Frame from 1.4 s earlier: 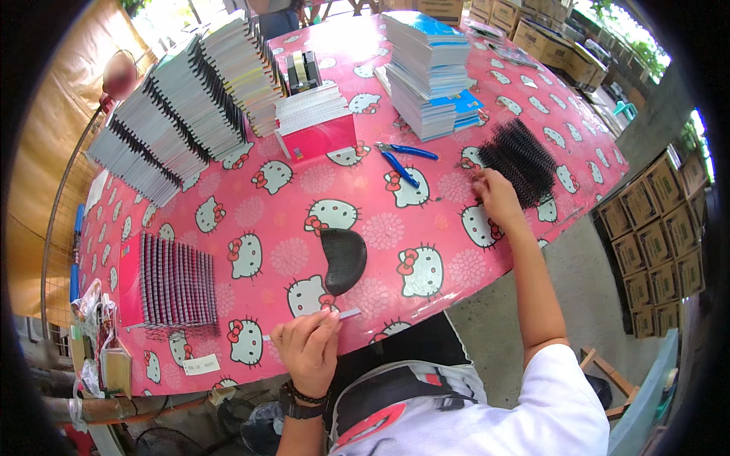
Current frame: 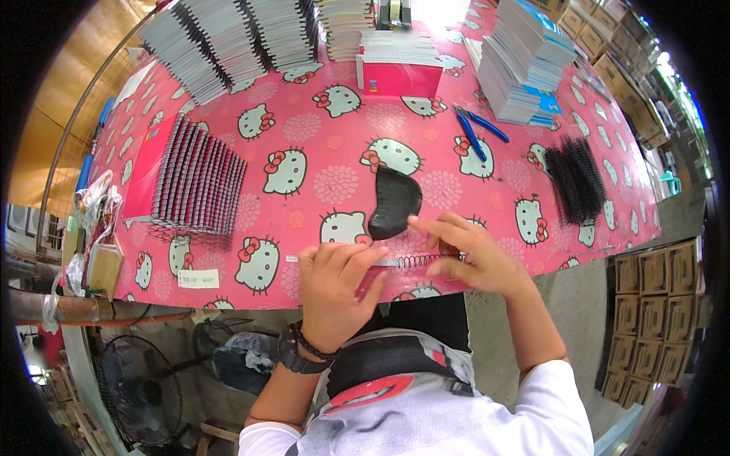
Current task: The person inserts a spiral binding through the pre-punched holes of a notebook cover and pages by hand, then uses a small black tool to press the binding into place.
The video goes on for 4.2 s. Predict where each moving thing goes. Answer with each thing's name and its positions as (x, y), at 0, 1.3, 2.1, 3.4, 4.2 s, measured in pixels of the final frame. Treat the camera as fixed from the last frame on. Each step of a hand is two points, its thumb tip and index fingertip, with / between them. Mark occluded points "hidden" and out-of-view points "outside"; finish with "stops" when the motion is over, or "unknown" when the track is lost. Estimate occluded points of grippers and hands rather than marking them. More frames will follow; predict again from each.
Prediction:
black rubber pad tool: (395, 202) (424, 275) (372, 246) (356, 185) (356, 185)
pink notebook: (348, 262) (351, 272) (330, 267) (337, 270) (293, 268)
black spiral coil: (424, 260) (430, 296) (375, 279) (354, 253) (317, 245)
left hand: (386, 273)/(388, 256) (371, 281)/(358, 267) (359, 269)/(307, 228) (345, 258)/(331, 244) (316, 256)/(285, 231)
right hand: (429, 267)/(411, 233) (445, 289)/(402, 263) (391, 259)/(381, 232) (349, 260)/(343, 234) (316, 249)/(301, 212)

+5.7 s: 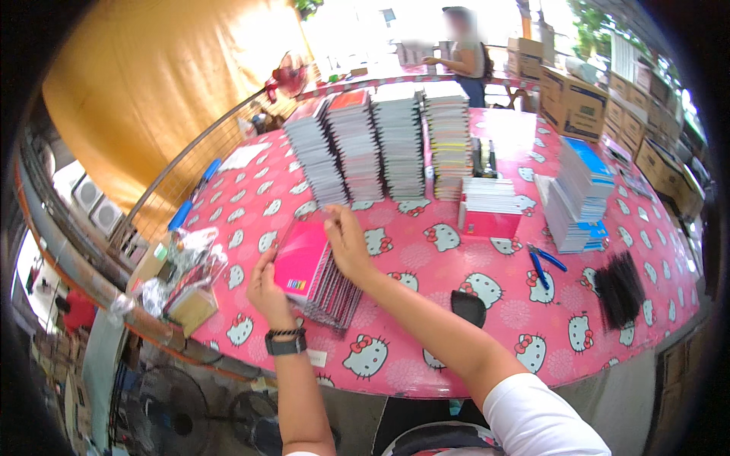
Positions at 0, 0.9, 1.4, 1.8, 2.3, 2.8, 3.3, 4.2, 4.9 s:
black rubber pad tool: (468, 308) (587, 304) (589, 292) stops
stack of unbound pink notebooks: (490, 209) (490, 203) (476, 210) (485, 211) (484, 210) (478, 222) (484, 218) stops
pink notebook: hidden hidden hidden hidden hidden (479, 248) (495, 250) (486, 324) (479, 320)
black spiral coil: hidden hidden hidden hidden hidden hidden hidden (598, 290) (536, 322)
left hand: (268, 263)/(266, 249) (487, 225)/(490, 208) (468, 227)/(436, 189) (475, 227)/(449, 187) (479, 225)/(454, 188) (459, 243)/(430, 215) (481, 271)/(485, 236) (481, 330)/(499, 318) (480, 323)/(492, 315)
right hand: (329, 226)/(331, 212) (578, 313)/(587, 300) (602, 315)/(611, 305) (539, 220)/(545, 208) (515, 191)/(496, 194) (502, 213)/(514, 201) (507, 253)/(515, 246) (586, 296)/(594, 286) (533, 327)/(529, 314)

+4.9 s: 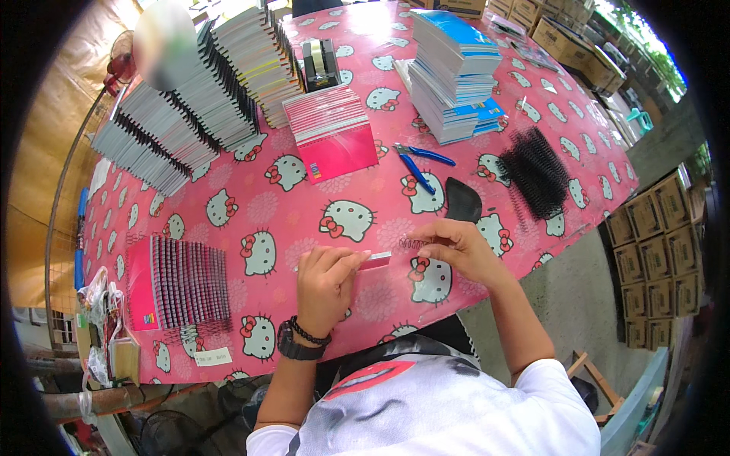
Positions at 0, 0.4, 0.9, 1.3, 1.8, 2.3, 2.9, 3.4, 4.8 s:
black rubber pad tool: (462, 201) (462, 201) (462, 201) (448, 210) (400, 267) (393, 248) (409, 252) (413, 252) (354, 241)
pink notebook: (351, 262) (353, 264) (344, 276) (351, 269) (349, 279) (350, 273) (354, 259) (345, 271) (356, 270)
black spiral coil: (429, 243) (422, 249) (421, 276) (437, 276) (416, 292) (404, 276) (396, 256) (405, 274) (361, 267)
left hand: (356, 265)/(365, 253) (358, 267)/(366, 254) (392, 282)/(384, 266) (395, 286)/(393, 269) (377, 290)/(364, 279) (384, 284)/(362, 249) (376, 266)/(361, 255) (373, 282)/(356, 271) (361, 275)/(331, 259)
right hand: (427, 249)/(416, 234) (411, 260)/(403, 250) (432, 246)/(424, 209) (447, 238)/(449, 197) (423, 279)/(403, 264) (409, 264)/(393, 249) (413, 297)/(396, 260) (439, 276)/(402, 252) (372, 257)/(362, 247)

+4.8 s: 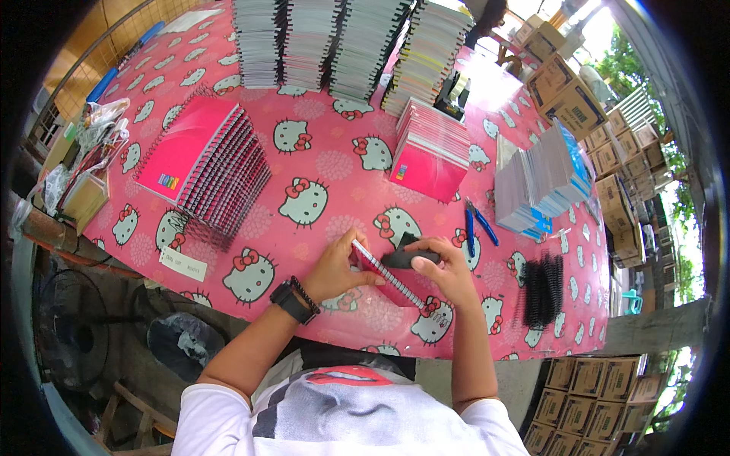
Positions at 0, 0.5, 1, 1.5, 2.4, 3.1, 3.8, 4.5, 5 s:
black rubber pad tool: (408, 254) (419, 241) stops
pink notebook: (384, 277) (393, 281) (399, 280) (385, 276) (200, 141) (186, 139) stops
black spiral coil: (389, 277) (397, 279) (402, 275) (387, 267) (216, 154) (210, 151) stops
pink notebook: (427, 173) (427, 173) (427, 173) (427, 173) (429, 175) (362, 275) (373, 286) (374, 276) (373, 278)
black spiral coil: hidden hidden hidden hidden hidden hidden (521, 291) (437, 292) (433, 294)
left hand: (381, 283)/(365, 253) (387, 286)/(371, 253) (396, 278)/(391, 267) (385, 274)/(375, 259) (217, 179)/(204, 91) (352, 275)/(351, 258) (373, 293)/(394, 288) (381, 283)/(393, 272) (378, 282)/(392, 276)
right hand: (424, 278)/(407, 262) (407, 260)/(425, 225) (397, 282)/(408, 265) (388, 277)/(396, 257) (445, 195)/(452, 179) (386, 285)/(394, 272) (518, 288)/(528, 282) (433, 301)/(430, 286) (431, 302)/(429, 293)

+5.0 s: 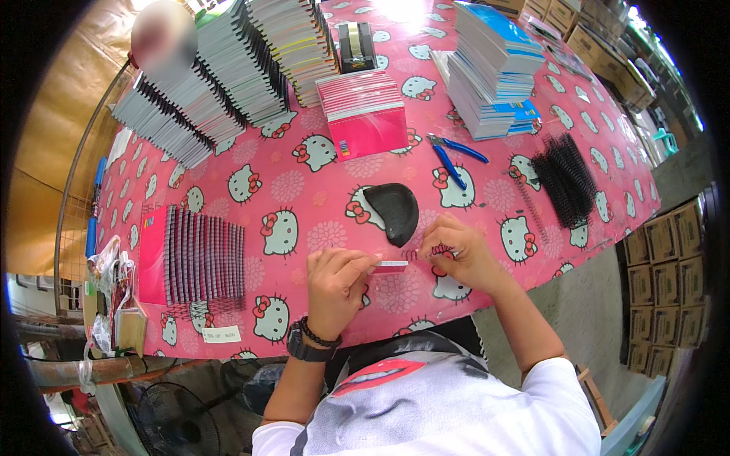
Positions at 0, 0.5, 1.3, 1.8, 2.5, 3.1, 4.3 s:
black rubber pad tool: (394, 211) (394, 211) (392, 212) (378, 219) (420, 267) (402, 266) (367, 233)
pink notebook: (365, 267) (364, 264) (358, 272) (357, 278) (361, 277) (350, 274) (372, 271)
black spiral coil: (431, 252) (433, 258) (432, 287) (428, 298) (430, 295) (410, 293) (377, 266)
left hand: (370, 269)/(377, 257) (369, 267)/(373, 256) (404, 292)/(399, 275) (403, 292)/(398, 274) (383, 286)/(373, 275) (367, 273)/(317, 244) (377, 278)/(349, 259)
right hand: (435, 259)/(424, 254) (427, 269)/(416, 252) (399, 231)/(387, 188) (384, 249)/(371, 209) (433, 281)/(412, 263) (417, 283)/(397, 263) (372, 256)/(370, 221)

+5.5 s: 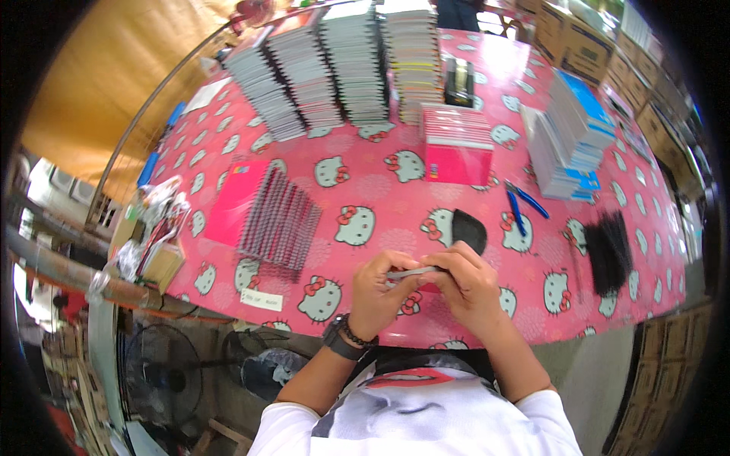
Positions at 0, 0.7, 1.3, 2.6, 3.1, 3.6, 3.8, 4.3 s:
pink notebook: (419, 278) (234, 199) stops
black spiral coil: (423, 270) (255, 202) stops
pink notebook: (457, 164) (451, 164) (395, 261) (401, 292) (387, 264) (405, 275) (401, 274) (417, 274)
loose pink cover sheet: hidden hidden hidden (422, 290) (453, 162) stops
black spiral coil: (574, 263) (574, 263) (574, 263) (574, 263) (574, 263) (574, 263) (574, 263) (546, 254)
left hand: (421, 275)/(412, 265) (209, 224)/(190, 221) (395, 272)/(386, 246) (381, 281)/(383, 262) (363, 266)/(357, 253) (396, 280)/(384, 263) (399, 276)/(375, 248) (418, 283)/(438, 269)
right hand: (427, 279)/(429, 261) (457, 174)/(459, 156) (423, 264)/(421, 247) (429, 288)/(410, 252) (485, 169)/(492, 149) (435, 270)/(439, 248) (425, 274)/(433, 250) (542, 250)/(543, 240)

